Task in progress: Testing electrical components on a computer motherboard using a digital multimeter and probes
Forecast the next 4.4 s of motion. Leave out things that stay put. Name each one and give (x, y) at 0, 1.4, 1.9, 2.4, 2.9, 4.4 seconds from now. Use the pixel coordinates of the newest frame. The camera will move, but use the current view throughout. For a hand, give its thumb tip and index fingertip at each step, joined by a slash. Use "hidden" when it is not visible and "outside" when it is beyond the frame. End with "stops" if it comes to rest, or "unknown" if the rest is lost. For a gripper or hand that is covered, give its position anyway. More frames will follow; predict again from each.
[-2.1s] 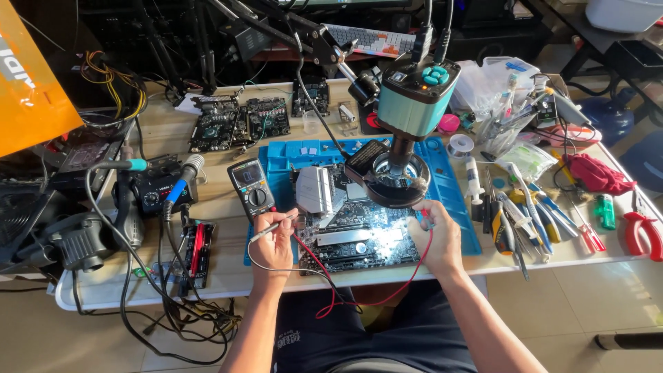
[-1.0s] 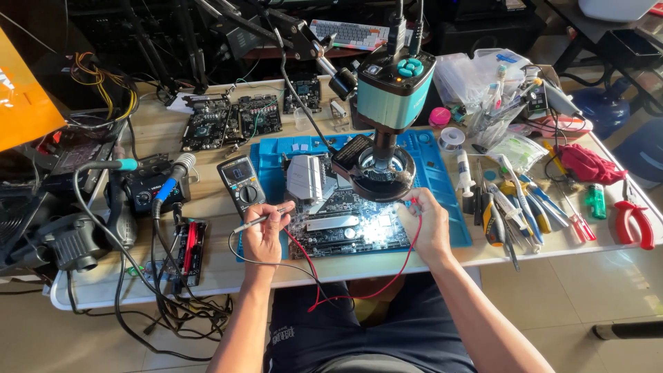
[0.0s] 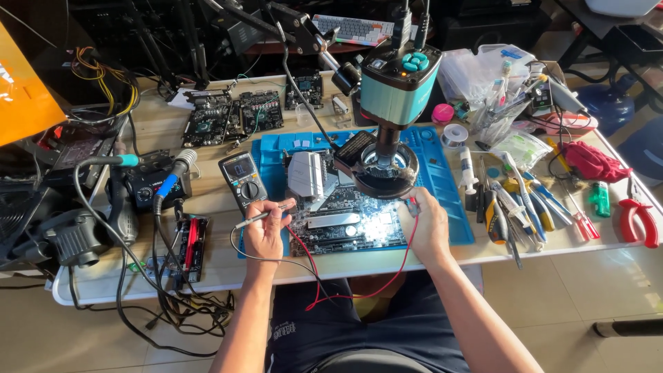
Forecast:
red multimeter probe with red lead: (413, 203) (400, 212) (403, 221) (406, 222) (394, 232) (359, 232)
right hand: (403, 207)/(404, 199) (391, 210)/(389, 207) (388, 221)/(389, 218) (391, 220)/(392, 219) (379, 225)/(379, 222) (361, 230)/(355, 215)

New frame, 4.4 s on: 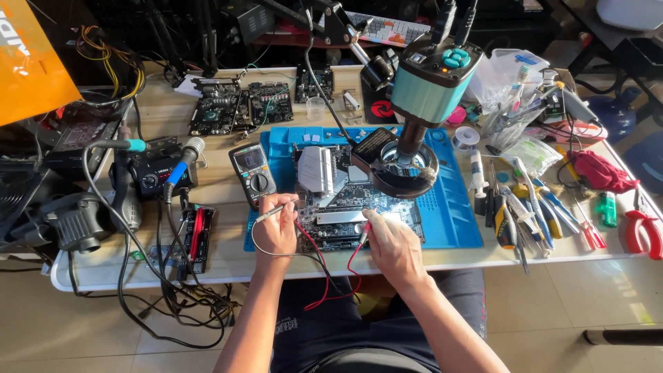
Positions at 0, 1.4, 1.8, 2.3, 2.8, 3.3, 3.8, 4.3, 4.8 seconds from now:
grey multimeter probe with black lead: (271, 211) (271, 212) (271, 211) (272, 211) (272, 210) (272, 209) (268, 200) (277, 182) (278, 187)
left hand: (288, 202)/(287, 201) (287, 202)/(286, 202) (287, 203)/(286, 204) (288, 202)/(288, 202) (285, 202)/(287, 201) (286, 201)/(287, 201) (284, 191)/(284, 191) (292, 182)/(289, 184) (293, 183)/(289, 183)

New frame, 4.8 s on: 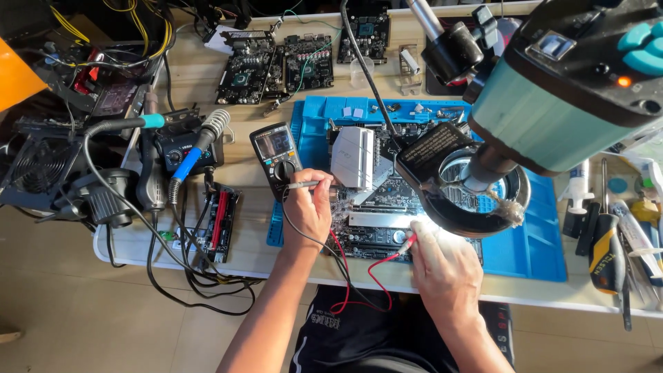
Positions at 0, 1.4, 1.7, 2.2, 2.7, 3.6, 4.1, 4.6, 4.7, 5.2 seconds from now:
grey multimeter probe with black lead: (307, 184) (308, 182) (308, 181) (309, 181) (307, 183) (349, 250) stops
red multimeter probe with red lead: (408, 242) (406, 242) (407, 241) (406, 242) (412, 251) (397, 258) stops
left hand: (324, 182)/(320, 180) (327, 180)/(322, 179) (327, 180)/(322, 179) (327, 180)/(322, 179) (326, 182)/(321, 180) (376, 243)/(360, 245) (378, 246)/(361, 247) (373, 244)/(357, 245) stops
right hand: (416, 236)/(417, 219) (412, 238)/(410, 223) (414, 238)/(410, 224) (413, 239)/(409, 223) (415, 242)/(414, 228) (403, 284)/(388, 263) stops

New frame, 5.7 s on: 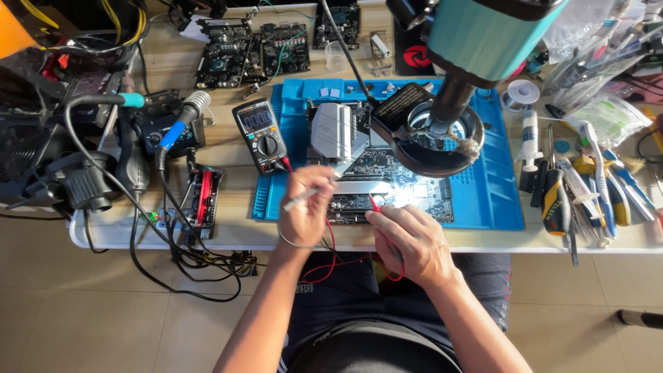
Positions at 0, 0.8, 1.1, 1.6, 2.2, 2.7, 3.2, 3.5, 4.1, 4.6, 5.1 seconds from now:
grey multimeter probe with black lead: (306, 195) (289, 156) stops
red multimeter probe with red lead: (376, 209) (386, 199) (382, 203) (377, 200) (379, 190) stops
left hand: (329, 181)/(326, 186) (309, 149)/(301, 150) stops
right hand: (377, 229)/(368, 215) (380, 212)/(376, 193) (382, 200)/(378, 182) (381, 189)/(377, 175) (381, 187)/(380, 176) (383, 189)/(382, 179) (384, 190)/(384, 182) stops

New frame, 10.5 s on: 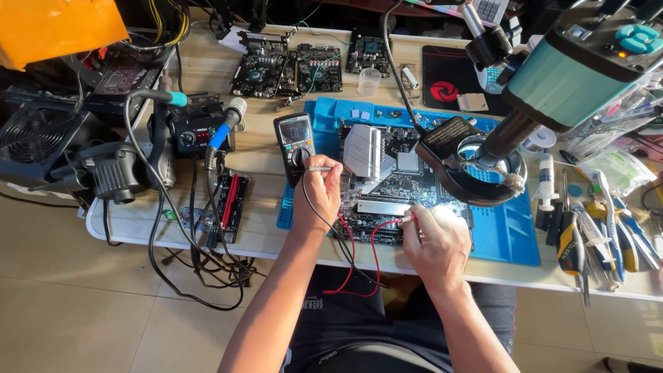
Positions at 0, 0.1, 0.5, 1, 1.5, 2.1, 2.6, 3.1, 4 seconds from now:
grey multimeter probe with black lead: (321, 169) (320, 168) (321, 168) (321, 169) (320, 170) (321, 170) (320, 169) (320, 170) (354, 199)
left hand: (339, 167)/(332, 167) (338, 166)/(332, 167) (339, 168)/(332, 167) (337, 167)/(330, 167) (337, 168)/(331, 167) (337, 168)/(331, 167) (338, 168)/(331, 166) (338, 168)/(330, 167) (378, 201)/(364, 194)
right hand: (412, 212)/(411, 211) (412, 211)/(411, 212) (412, 212)/(411, 211) (411, 212)/(411, 212) (412, 212)/(411, 212) (411, 212)/(411, 212) (411, 212)/(411, 212) (412, 211)/(411, 211) (403, 234)/(392, 215)

